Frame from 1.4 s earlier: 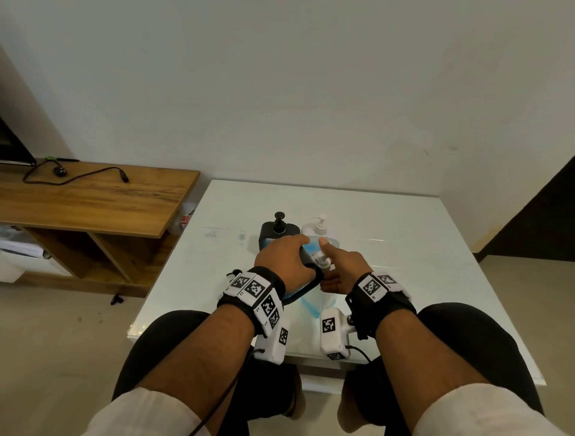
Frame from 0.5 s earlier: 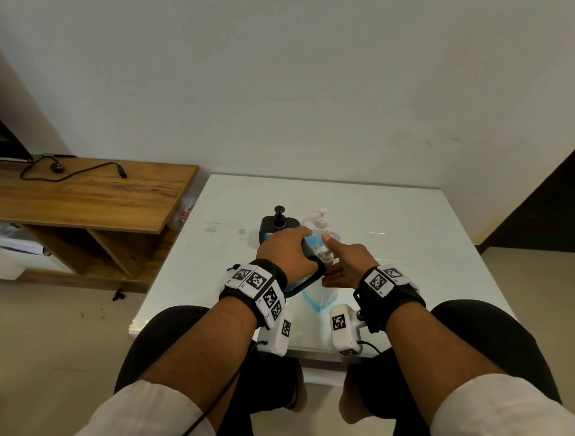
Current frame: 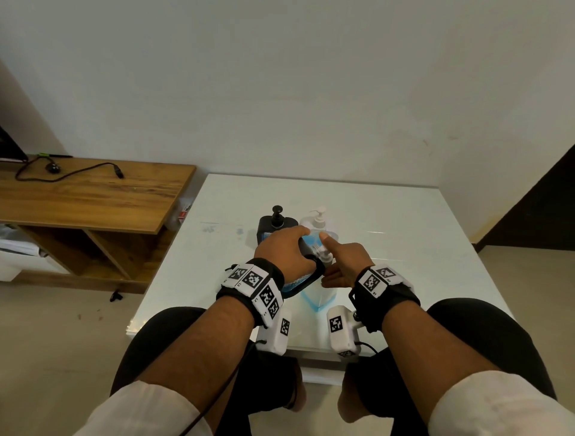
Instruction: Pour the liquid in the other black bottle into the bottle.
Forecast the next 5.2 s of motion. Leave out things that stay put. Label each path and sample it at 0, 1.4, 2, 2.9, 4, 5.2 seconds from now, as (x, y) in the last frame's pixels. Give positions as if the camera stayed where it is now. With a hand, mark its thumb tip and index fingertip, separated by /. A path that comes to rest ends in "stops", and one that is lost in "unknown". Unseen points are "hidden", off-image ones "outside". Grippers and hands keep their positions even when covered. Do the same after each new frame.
black soap dispenser bottle: (301, 268) (298, 269) (298, 269) (287, 253) (290, 256) (293, 255)
tall translucent white pump bottle: (320, 287) (320, 289) (322, 285) (308, 277) (310, 280) (310, 281)
left hand: (312, 259)/(309, 228) (309, 260)/(307, 229) (309, 262)/(306, 231) (300, 260)/(294, 231) stops
right hand: (318, 234)/(324, 259) (319, 231)/(323, 260) (323, 226)/(321, 260) (313, 236)/(310, 257) stops

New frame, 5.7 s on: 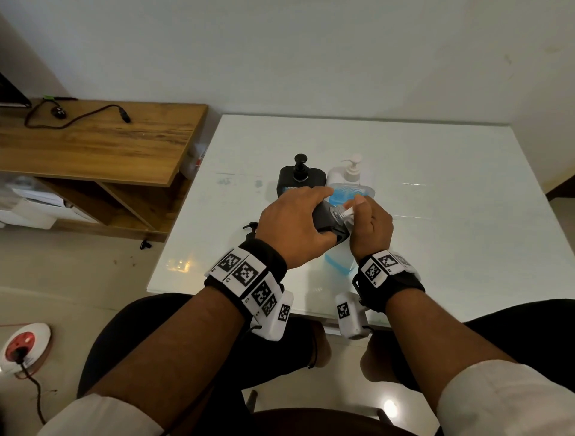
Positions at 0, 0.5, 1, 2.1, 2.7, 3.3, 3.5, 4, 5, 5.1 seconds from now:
black soap dispenser bottle: (323, 221) (325, 220) (327, 219) (329, 219) (342, 223) (341, 227) stops
tall translucent white pump bottle: (341, 251) (342, 250) (342, 249) (343, 251) (352, 259) (351, 254) stops
left hand: (335, 230)/(330, 191) (336, 230)/(332, 188) (338, 229)/(333, 186) (344, 228)/(336, 185) (356, 232)/(349, 190) (351, 228)/(345, 191) stops
right hand: (363, 196)/(348, 213) (363, 196)/(349, 212) (364, 196)/(353, 212) (363, 197)/(349, 216) (361, 188)/(342, 216) (343, 188)/(338, 208) (353, 182)/(336, 208) (355, 185)/(341, 207) (348, 190)/(343, 206) (349, 187)/(342, 206)

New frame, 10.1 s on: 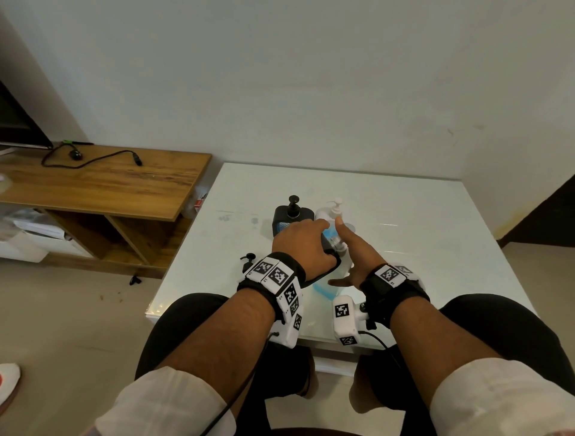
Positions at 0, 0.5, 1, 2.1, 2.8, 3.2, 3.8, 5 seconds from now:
black soap dispenser bottle: (325, 254) (325, 255) (324, 255) (322, 255) (319, 261) (318, 262) (319, 260) (307, 260)
left hand: (335, 253)/(329, 227) (335, 253)/(328, 227) (335, 254)/(329, 230) (333, 251)/(329, 221) (332, 251)/(329, 222) (331, 251)/(327, 221) (332, 250)/(330, 224) (319, 253)/(312, 220)

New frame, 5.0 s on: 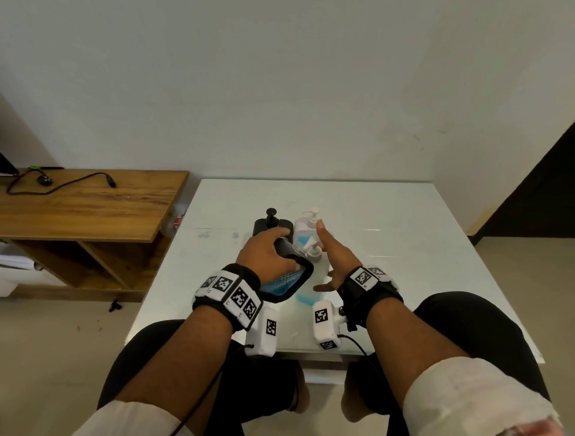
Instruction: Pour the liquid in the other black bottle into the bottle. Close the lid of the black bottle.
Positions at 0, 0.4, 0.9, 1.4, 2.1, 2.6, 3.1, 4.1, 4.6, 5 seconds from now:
black soap dispenser bottle: (285, 272) (269, 281) (261, 289) (291, 288) (287, 291) stops
tall translucent white pump bottle: (312, 280) (307, 277) (311, 275) (349, 271) (345, 273) (335, 266) stops
black pump lid with tube: (229, 279) (229, 279) (229, 279) (229, 279) (229, 279) (229, 279) (227, 278) (265, 228) (291, 226) (285, 245)
left hand: (297, 264)/(288, 231) (276, 272)/(268, 242) (263, 282)/(256, 257) (285, 292)/(281, 257) (279, 296)/(269, 259) (221, 288)/(213, 277) (186, 301)/(189, 287) (222, 264)/(225, 259) (260, 283)/(261, 266) (271, 294)/(269, 269)
right hand: (314, 219)/(309, 244) (311, 268)/(303, 252) (306, 273)/(320, 248) (344, 265)/(364, 246) (363, 251)/(369, 248) (241, 271)/(235, 270) (221, 295)/(219, 282) (258, 243)/(261, 233) (282, 239)/(283, 225) (284, 257)/(279, 246)

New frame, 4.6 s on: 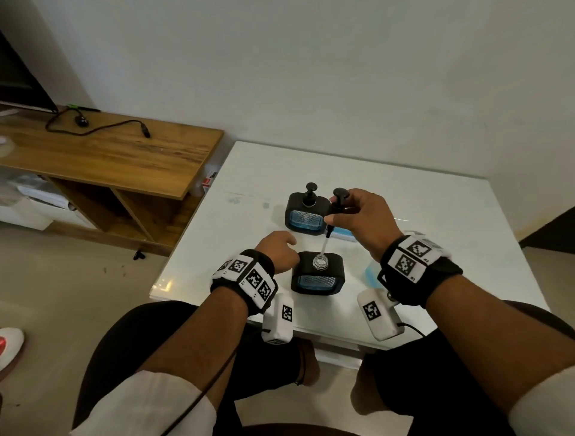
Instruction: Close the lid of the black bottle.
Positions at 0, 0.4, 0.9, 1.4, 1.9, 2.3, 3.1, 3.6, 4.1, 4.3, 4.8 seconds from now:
black pump lid with tube: (338, 206) (328, 226) (323, 251) (321, 259) (320, 257) (322, 256) (318, 258) (309, 262) (308, 263) (307, 263) (312, 252)
left hand: (293, 261)/(294, 243) (303, 274)/(302, 248) (312, 281)/(309, 250) (312, 281)/(314, 257) (311, 281)/(313, 257) (311, 282)/(314, 260) (312, 282)/(311, 255) (308, 276)/(311, 261) (310, 283)/(312, 254) (311, 281)/(314, 255) (299, 272)/(299, 255)
right hand: (327, 220)/(331, 204) (325, 238)/(322, 226) (322, 262)/(315, 239) (322, 265)/(321, 258) (316, 268)/(311, 240) (308, 262)/(319, 219) (305, 265)/(313, 242) (306, 259)/(314, 252) (307, 262)/(323, 261) (307, 258)/(322, 260) (308, 266)/(317, 244)

